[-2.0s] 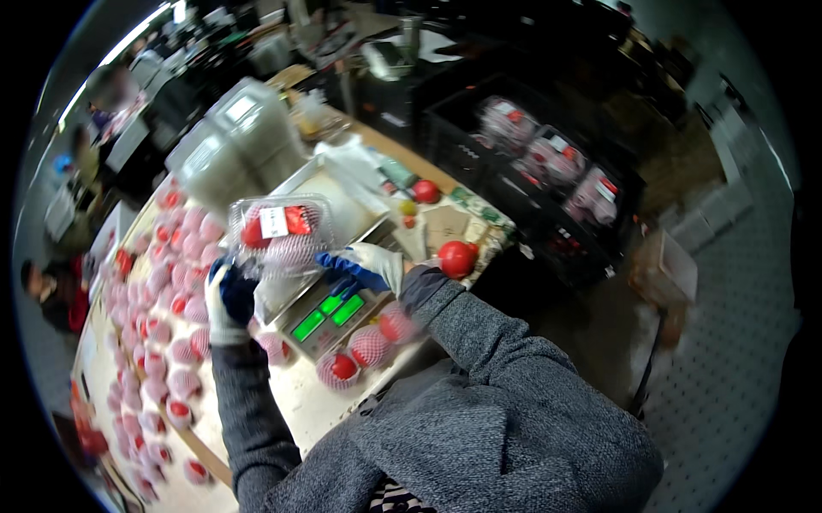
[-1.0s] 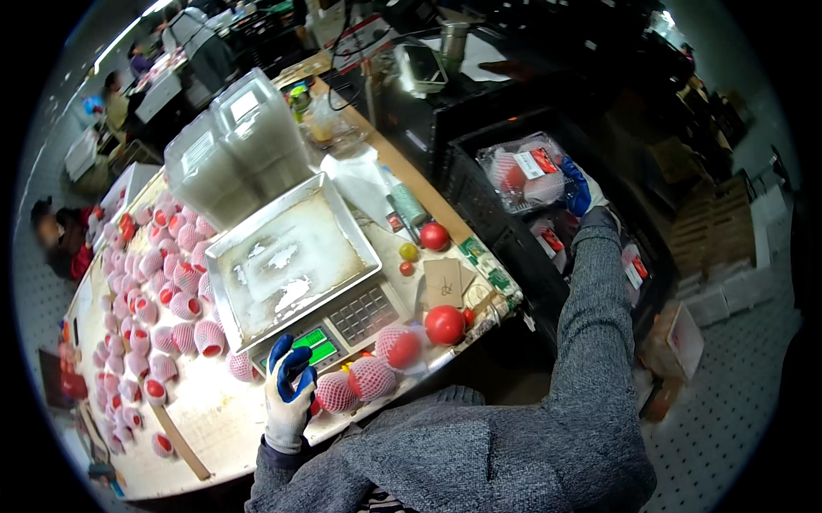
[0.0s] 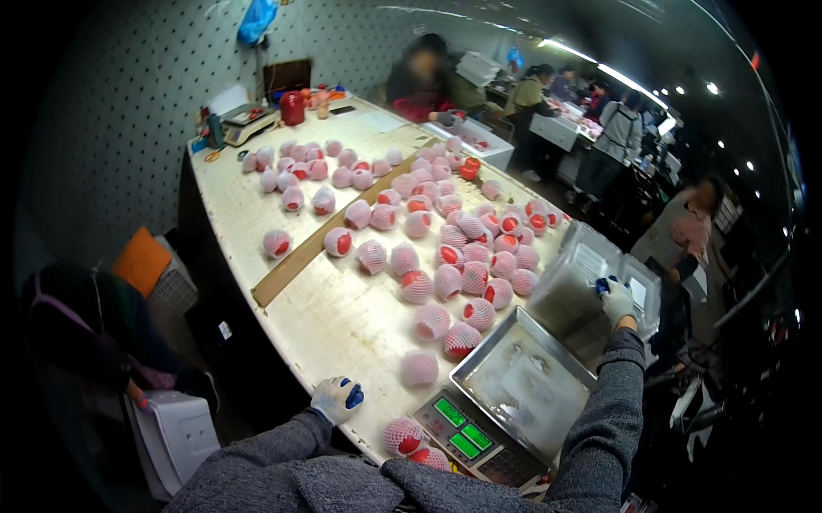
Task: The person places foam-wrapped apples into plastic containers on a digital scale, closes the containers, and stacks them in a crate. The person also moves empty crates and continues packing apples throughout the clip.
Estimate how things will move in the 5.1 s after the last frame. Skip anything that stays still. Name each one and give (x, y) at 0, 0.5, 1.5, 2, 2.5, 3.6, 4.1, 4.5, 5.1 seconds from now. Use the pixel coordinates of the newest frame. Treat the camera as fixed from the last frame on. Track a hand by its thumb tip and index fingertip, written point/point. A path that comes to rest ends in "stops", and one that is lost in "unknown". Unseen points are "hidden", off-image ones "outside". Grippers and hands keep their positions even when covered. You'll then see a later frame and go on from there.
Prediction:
clear plastic clamshell container: (614, 272) (637, 253) (533, 389) (533, 389) (533, 389) (533, 389) (533, 389) (538, 394) (526, 376)
foam-wrapped apple: (338, 241) (338, 241) (344, 235) (402, 344) (388, 343) (478, 393) (520, 394) (520, 394) hidden
foam-wrapped apple: (383, 217) (383, 217) (383, 217) (384, 213) (410, 239) (534, 352) (539, 360) (539, 360) hidden
foam-wrapped apple: hidden hidden hidden hidden hidden (486, 286) (510, 364) (510, 364) hidden
left hand: (359, 398)/(354, 389) (360, 397)/(357, 390) (353, 244)/(343, 225) (386, 230)/(388, 205) (401, 226)/(411, 225) (488, 262)/(499, 266) (516, 326)/(513, 315) (493, 371)/(501, 368) (518, 325)/(514, 328)
right hand: (602, 287)/(603, 282) (641, 292)/(638, 278) (383, 358)/(389, 346) (436, 332)/(405, 323) (416, 313)/(401, 308) (513, 370)/(525, 356) (570, 407)/(576, 409) (558, 440)/(567, 446) (497, 397)/(479, 395)

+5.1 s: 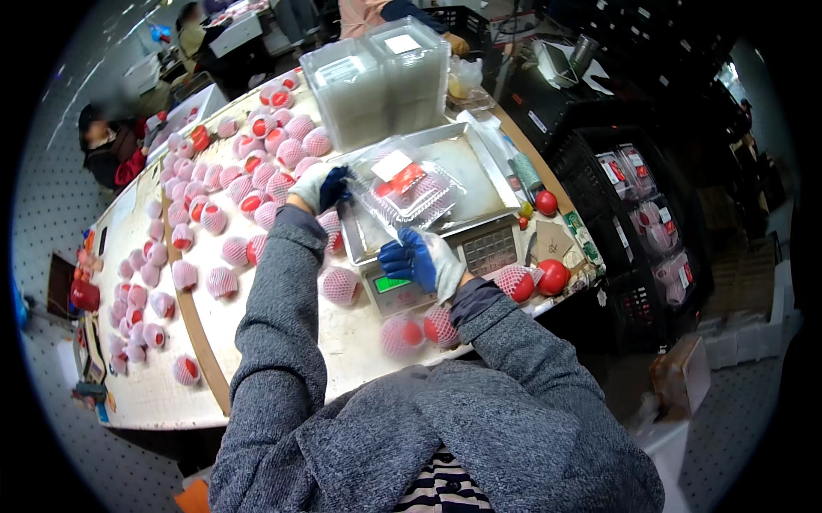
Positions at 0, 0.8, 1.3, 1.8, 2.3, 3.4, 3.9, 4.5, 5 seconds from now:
clear plastic clamshell container: (405, 189) (620, 212) (626, 228) hidden hidden hidden hidden hidden hidden
clear plastic clamshell container: hidden hidden hidden (370, 57) (374, 56) (418, 190) stops
foam-wrapped apple: (222, 282) (222, 282) (222, 282) (222, 282) (222, 282) (239, 278) (367, 188) (383, 212) (383, 212)
left hand: (347, 171)/(348, 176) (538, 303)/(555, 263) (419, 303)/(419, 280) (348, 360)/(339, 358) (354, 357)/(347, 361) (240, 276)/(227, 272) (308, 286)/(290, 275) (319, 309)/(299, 302) (340, 308)/(309, 283)
right hand: (404, 229)/(392, 246) (638, 227)/(646, 202) (635, 233)/(640, 235) (423, 72)/(419, 52) (382, 59)/(380, 57) (344, 301)/(338, 285) (361, 205)/(366, 156) (477, 215)/(467, 203) (477, 244)/(470, 227)

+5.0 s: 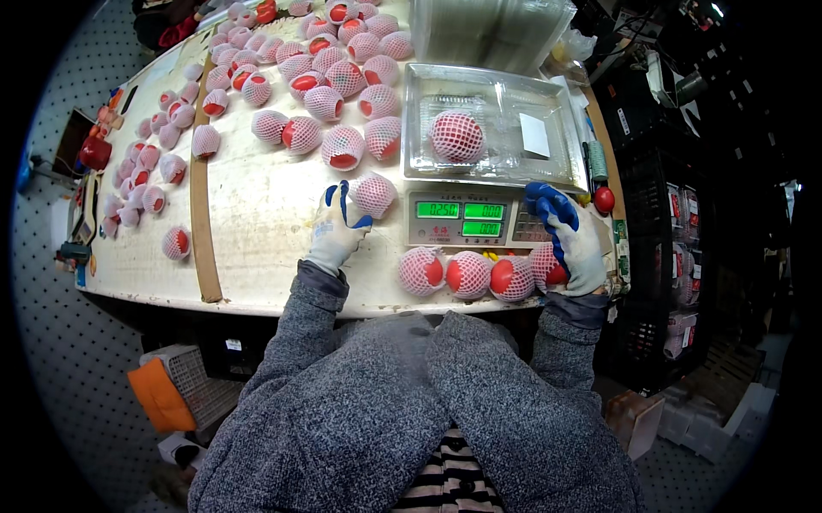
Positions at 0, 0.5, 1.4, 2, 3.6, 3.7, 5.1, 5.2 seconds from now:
clear plastic clamshell container: (491, 131) (491, 131) (491, 131) (487, 127) (615, 226) (637, 243) (657, 318) (657, 317)
foam-wrapped apple: (342, 147) (342, 147) (440, 122) (457, 139) hidden hidden hidden hidden
left hand: (365, 219)/(341, 183) (381, 203)/(358, 168) (387, 160)/(402, 144) (340, 196)/(350, 179) (557, 254)/(577, 209) (567, 267)/(592, 221) (558, 390)/(576, 367) (562, 403)/(577, 378)
right hand: (541, 209)/(538, 189) (469, 295)/(474, 250) (426, 155)/(450, 78) (534, 153)/(536, 135) (642, 284)/(638, 254) (657, 305)/(655, 271) (635, 327)/(655, 321) (634, 327)/(650, 319)

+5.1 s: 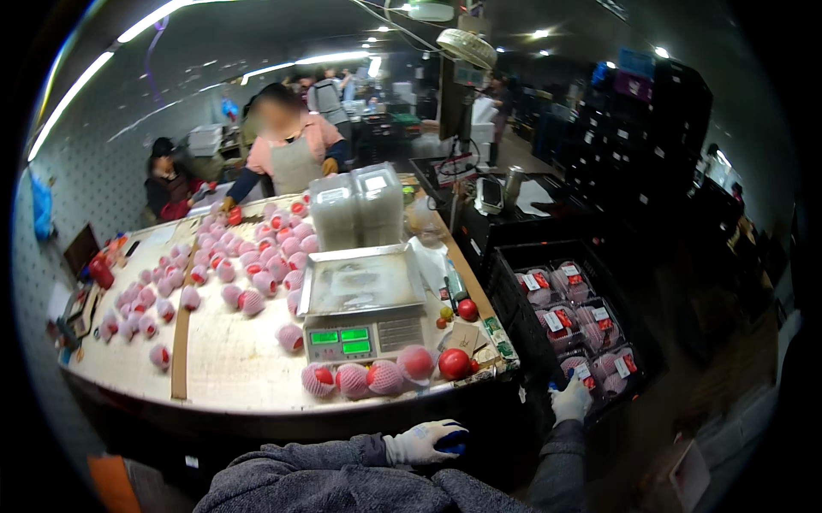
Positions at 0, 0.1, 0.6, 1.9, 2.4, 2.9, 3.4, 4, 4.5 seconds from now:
black plastic crate: (574, 327) (574, 327) (574, 327) (574, 327) (574, 327) (574, 327) (575, 340) (578, 339) (627, 345)
left hand: (455, 456)/(468, 432) (471, 470)/(479, 445) (430, 482)/(426, 460) (478, 499)/(484, 476) (414, 492)/(422, 474) (543, 458)/(573, 416) (563, 434)/(567, 415) (566, 443)/(563, 431) (599, 350)/(596, 314)
right hand: (552, 392)/(574, 377) (550, 392)/(566, 378) (546, 384)/(558, 376) (539, 387)/(554, 381) (703, 262)/(704, 261) (584, 411)/(593, 395) (636, 400)/(633, 389) (614, 407)/(599, 405) (702, 327)/(696, 331)

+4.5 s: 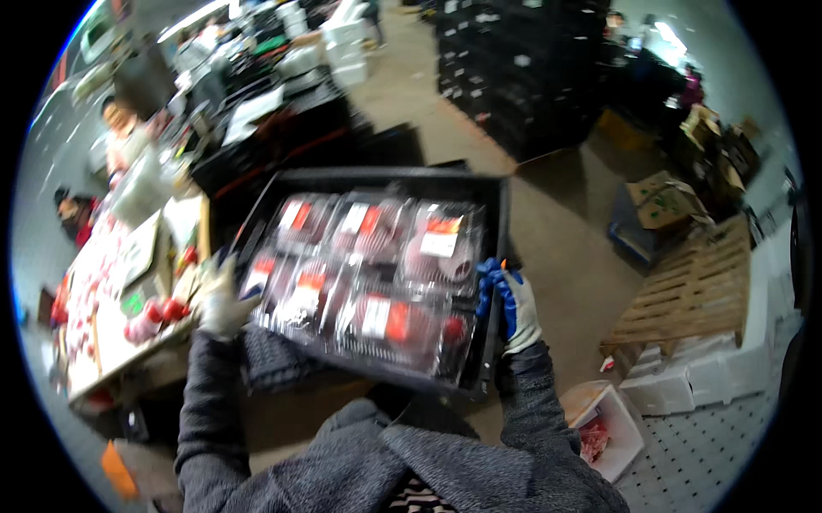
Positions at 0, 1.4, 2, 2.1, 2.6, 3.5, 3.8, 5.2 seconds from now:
black plastic crate: (372, 276) (611, 171) (643, 126) (645, 120) (651, 89) (631, 47) (611, 41) (588, 48)
left hand: (251, 297)/(229, 257) (515, 138)/(509, 132) (585, 93)/(579, 87) (591, 89)/(586, 84) (626, 66)/(623, 65) (624, 42)/(621, 32) (614, 62)/(610, 53) (583, 38)/(572, 32)
right hand: (498, 264)/(487, 268) (677, 188)/(671, 189) (683, 164)/(681, 168) (685, 162)/(682, 167) (688, 153)/(684, 155) (636, 60)/(633, 59) (612, 50)/(608, 48) (588, 40)/(588, 41)

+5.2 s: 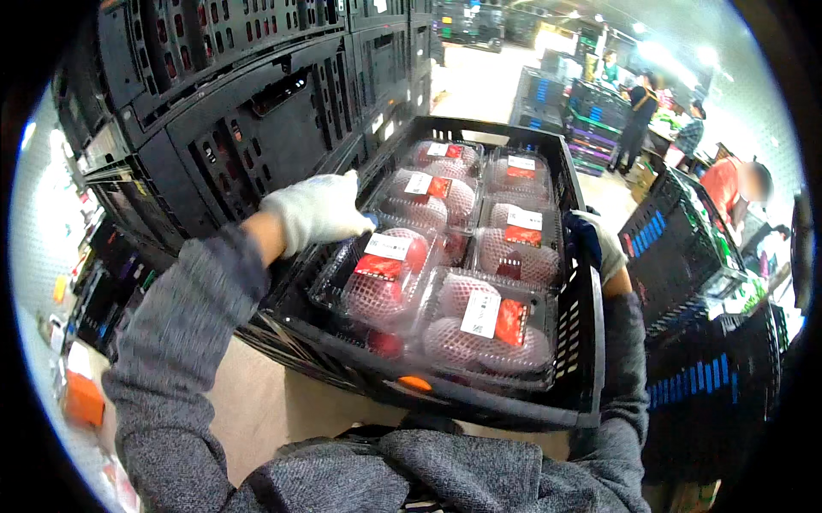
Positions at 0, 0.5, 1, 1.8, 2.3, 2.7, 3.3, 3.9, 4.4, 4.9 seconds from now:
black plastic crate: (456, 263) (442, 259) (450, 253) (350, 280) hidden hidden hidden hidden hidden hidden
stack of folded black crates: (144, 333) (144, 333) (144, 333) (144, 333) (144, 333) (144, 333) (144, 333) (144, 333) (141, 341) (133, 353)
left hand: (372, 226)/(346, 187) (351, 194)/(333, 181) (428, 213)/(460, 135) (234, 421)/(222, 392) (208, 449)/(199, 438) (171, 435)/(159, 431) (138, 417)/(128, 418) (126, 409)/(136, 419) (130, 405)/(139, 407) (122, 392)/(128, 398)
right hand: (567, 224)/(564, 230) (574, 211)/(568, 214) (566, 194)/(559, 191) (539, 396)/(545, 391) (337, 369)/(346, 375) (224, 377)/(226, 383) (212, 359)/(229, 368) (188, 325)/(197, 332) (188, 317)/(193, 321) (178, 326)/(187, 331)

